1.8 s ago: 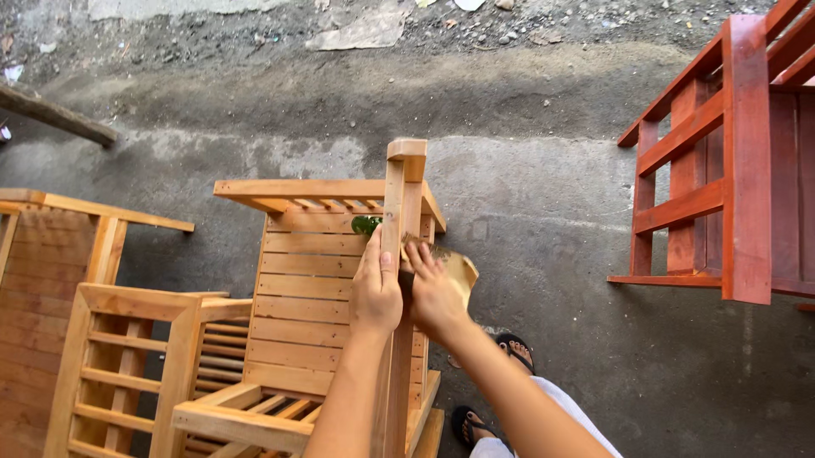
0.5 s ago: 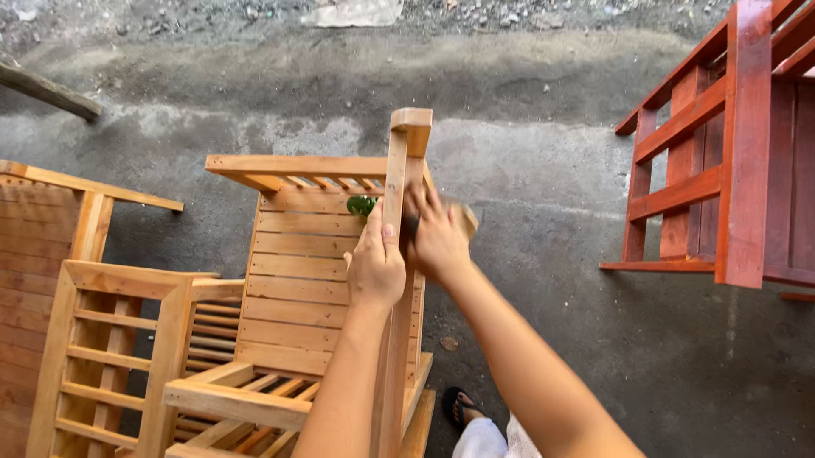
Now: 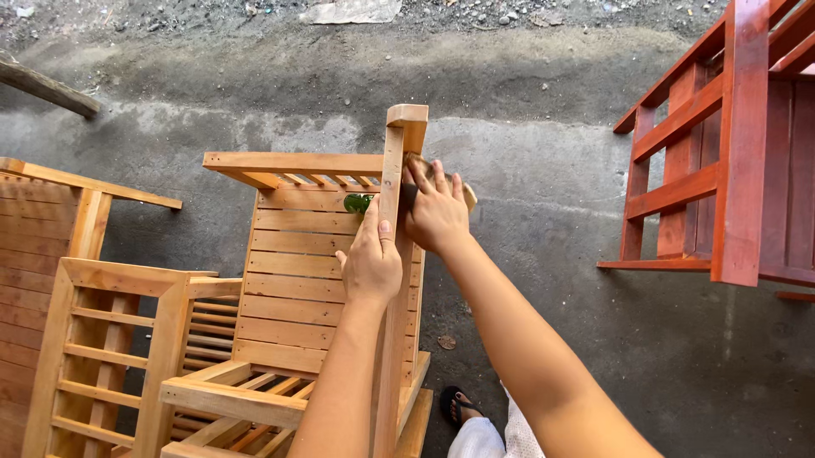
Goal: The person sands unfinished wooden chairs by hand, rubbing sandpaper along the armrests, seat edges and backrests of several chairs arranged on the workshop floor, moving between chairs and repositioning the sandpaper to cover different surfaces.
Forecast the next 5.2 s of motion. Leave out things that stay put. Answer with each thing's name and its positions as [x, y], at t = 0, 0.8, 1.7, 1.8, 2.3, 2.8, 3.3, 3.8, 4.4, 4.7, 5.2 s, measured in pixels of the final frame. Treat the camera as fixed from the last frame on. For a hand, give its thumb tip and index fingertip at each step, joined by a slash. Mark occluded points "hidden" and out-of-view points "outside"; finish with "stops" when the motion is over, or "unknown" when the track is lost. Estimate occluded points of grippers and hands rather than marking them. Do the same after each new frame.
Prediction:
folded sheet of sandpaper: [439, 192] [425, 233] [445, 238] [443, 234] [444, 291] [439, 314] [438, 320] [445, 286] [444, 257] [450, 216] [450, 247]
left hand: [386, 222]/[375, 196] [386, 218]/[376, 191] [395, 224]/[385, 198] [395, 223]/[383, 196] [398, 215]/[388, 191] [377, 349]/[375, 323] [381, 336]/[378, 310] [385, 346]/[381, 320] [387, 349]/[380, 323] [387, 346]/[382, 321] [385, 336]/[386, 313]
right hand: [407, 215]/[407, 175] [418, 248]/[402, 238] [409, 254]/[413, 204] [407, 251]/[406, 203] [420, 326]/[411, 283] [409, 340]/[406, 295] [408, 343]/[407, 299] [417, 316]/[413, 268] [422, 273]/[417, 230] [425, 235]/[420, 194] [422, 280]/[419, 239]

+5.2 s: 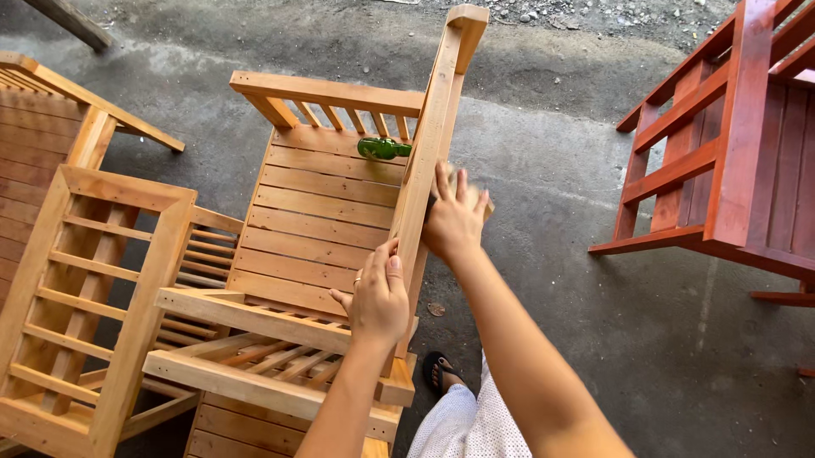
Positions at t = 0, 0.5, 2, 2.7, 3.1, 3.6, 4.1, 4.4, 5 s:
folded sheet of sandpaper: [460, 197] [452, 234] [447, 263] [454, 250] [450, 220] [451, 198] [458, 167] [443, 267] [457, 211]
left hand: [394, 259]/[396, 243] [389, 251]/[393, 237] [390, 244]/[395, 230] [384, 247]/[390, 234] [379, 249]/[386, 237] [374, 252]/[381, 239] [380, 267]/[384, 256] [388, 173]/[380, 169] [411, 170]/[399, 167]
right hand: [429, 226]/[431, 187] [420, 262]/[421, 218] [428, 295]/[417, 258] [418, 271]/[415, 231] [418, 242]/[417, 200] [420, 223]/[418, 179] [430, 192]/[428, 158] [425, 305]/[408, 255] [427, 224]/[420, 179]

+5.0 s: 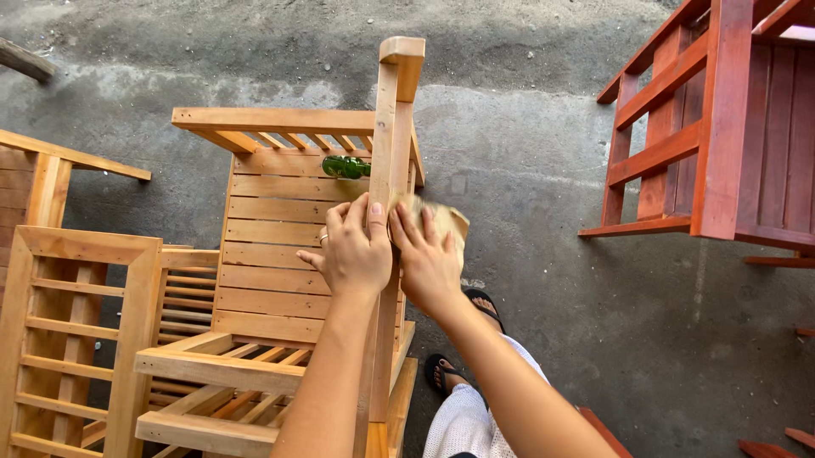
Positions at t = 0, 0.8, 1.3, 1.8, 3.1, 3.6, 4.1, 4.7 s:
folded sheet of sandpaper: [434, 226] [432, 144] [407, 166] [401, 171] [410, 224] [413, 270] [412, 284] [405, 255]
left hand: [376, 202]/[365, 194] [374, 211]/[358, 210] [369, 215]/[359, 214] [370, 220]/[361, 221] [386, 212]/[341, 176] [382, 265]/[358, 231] [382, 255]/[362, 223] [375, 296]/[361, 263]
right hand: [405, 243]/[392, 198] [401, 166]/[398, 119] [387, 160]/[386, 148] [400, 178]/[408, 149] [404, 213]/[416, 183] [400, 251]/[410, 222] [393, 277]/[402, 244] [411, 255]/[408, 228]

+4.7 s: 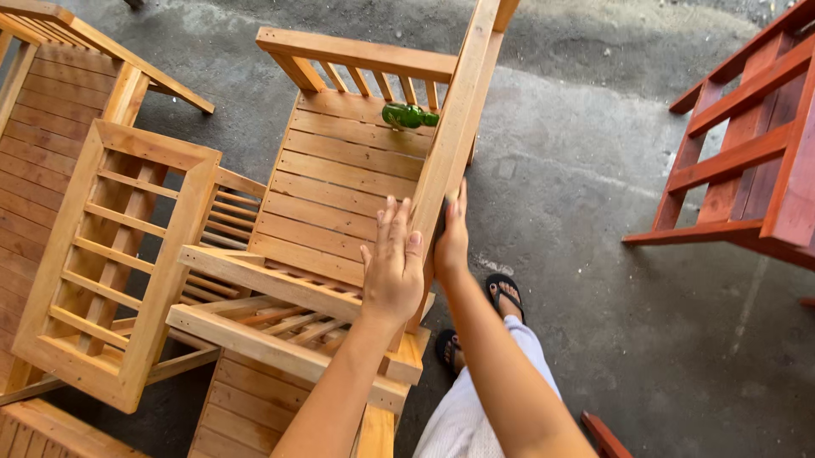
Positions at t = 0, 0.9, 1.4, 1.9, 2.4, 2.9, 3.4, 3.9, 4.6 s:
folded sheet of sandpaper: [448, 210] [442, 219] [432, 205] [432, 185] [444, 153] [429, 193] [451, 128] [455, 121] [431, 196]
left hand: [416, 233]/[407, 202] [404, 234]/[402, 204] [395, 234]/[397, 207] [389, 234]/[390, 208] [387, 241]/[388, 212] [424, 121]/[413, 104] [431, 116]/[422, 106] [434, 124]/[422, 112] [427, 125]/[417, 115]
right hand: [455, 209]/[455, 186] [449, 230]/[453, 204] [441, 208]/[458, 187] [432, 201]/[440, 179] [447, 154]/[448, 132] [438, 188]/[429, 204] [457, 130]/[450, 139] [458, 128]/[451, 143] [439, 193]/[432, 202]

